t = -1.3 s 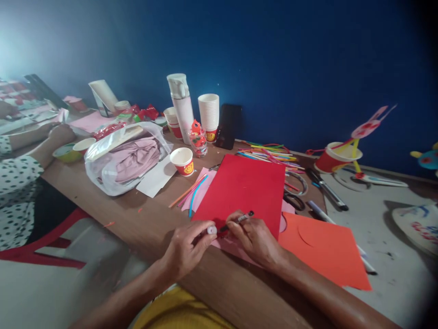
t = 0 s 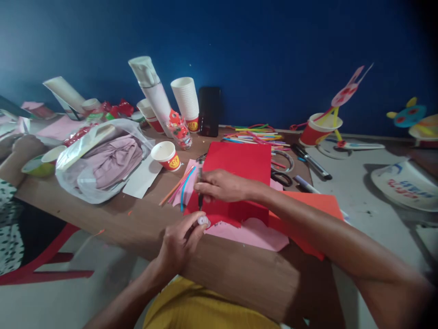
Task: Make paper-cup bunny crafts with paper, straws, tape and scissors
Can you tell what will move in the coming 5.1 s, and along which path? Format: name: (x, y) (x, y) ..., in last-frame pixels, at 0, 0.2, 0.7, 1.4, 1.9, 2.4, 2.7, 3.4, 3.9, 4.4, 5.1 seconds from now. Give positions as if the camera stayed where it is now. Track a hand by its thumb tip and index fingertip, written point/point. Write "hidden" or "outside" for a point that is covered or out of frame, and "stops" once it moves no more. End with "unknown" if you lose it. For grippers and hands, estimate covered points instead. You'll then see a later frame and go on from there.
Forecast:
black and white pen: (201, 187) (226, 179) (231, 194) (230, 196) (230, 197) (234, 193) (223, 179) (177, 194) (171, 200) (168, 203) (171, 199)
small white glue stick: (204, 222) (202, 222) (185, 219) (193, 220) stops
left hand: (201, 224)/(205, 216) (195, 223)/(198, 214) (179, 219)/(182, 213) (191, 222)/(193, 215) (190, 222)/(194, 215) (191, 222)/(194, 215) (191, 222)/(194, 215) (192, 219)/(195, 213) (190, 220)/(194, 215) stops
right hand: (194, 189)/(202, 199) (224, 181)/(213, 182) (226, 197)/(218, 194) (226, 199)/(219, 196) (226, 199)/(218, 197) (227, 195)/(223, 192) (217, 183)/(217, 191) (176, 206)/(180, 211) (176, 212)/(178, 215) (175, 213)/(180, 215) (173, 210)/(174, 213)

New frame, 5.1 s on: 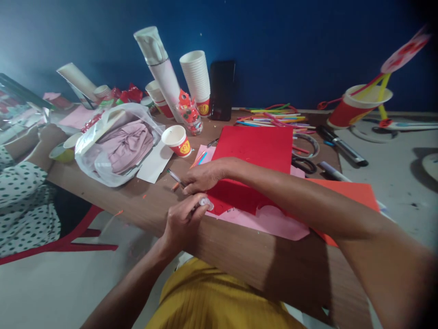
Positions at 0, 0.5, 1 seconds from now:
black and white pen: (182, 184) (192, 179) (208, 177)
right hand: (185, 194)/(186, 197) (193, 189)/(196, 193) (204, 186)/(205, 190)

